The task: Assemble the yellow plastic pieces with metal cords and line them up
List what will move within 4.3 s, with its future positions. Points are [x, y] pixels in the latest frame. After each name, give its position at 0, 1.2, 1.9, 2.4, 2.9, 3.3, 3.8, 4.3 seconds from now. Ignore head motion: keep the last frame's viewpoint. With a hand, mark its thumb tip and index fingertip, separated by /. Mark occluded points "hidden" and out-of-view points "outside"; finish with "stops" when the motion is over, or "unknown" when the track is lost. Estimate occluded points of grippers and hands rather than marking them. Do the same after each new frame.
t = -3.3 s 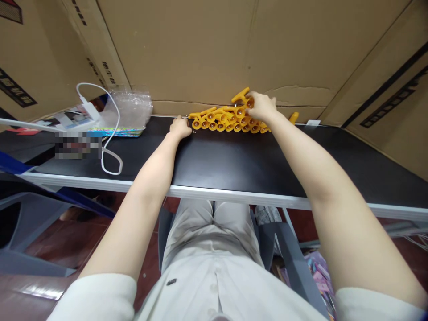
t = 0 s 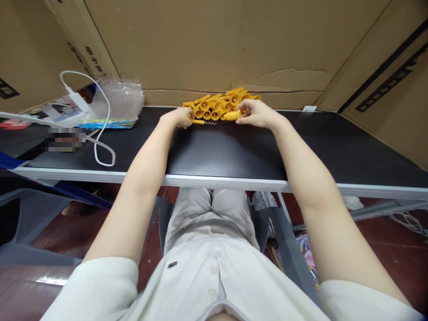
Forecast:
yellow handle with metal spiral: [199, 121] [209, 118] [209, 116] [210, 115] stops
left hand: [187, 129]/[194, 123] [206, 125]/[205, 118] [209, 121]/[206, 118] [206, 119]/[207, 115] [207, 118]/[208, 114] [206, 117]/[206, 113] [207, 117]/[208, 113] [208, 120]/[210, 112]
right hand: [230, 124]/[233, 111] [227, 124]/[230, 114] [228, 118]/[232, 112] [231, 102]/[234, 112] [234, 93]/[233, 114] [227, 107]/[233, 113] [230, 98]/[233, 115] [232, 96]/[231, 117]

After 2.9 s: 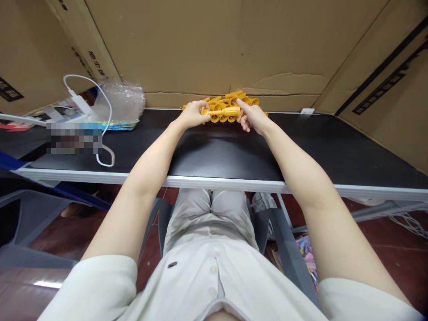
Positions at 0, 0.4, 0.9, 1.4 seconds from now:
right hand: [233, 96]/[232, 116] [226, 110]/[232, 115] [229, 100]/[233, 117] [231, 99]/[230, 119]

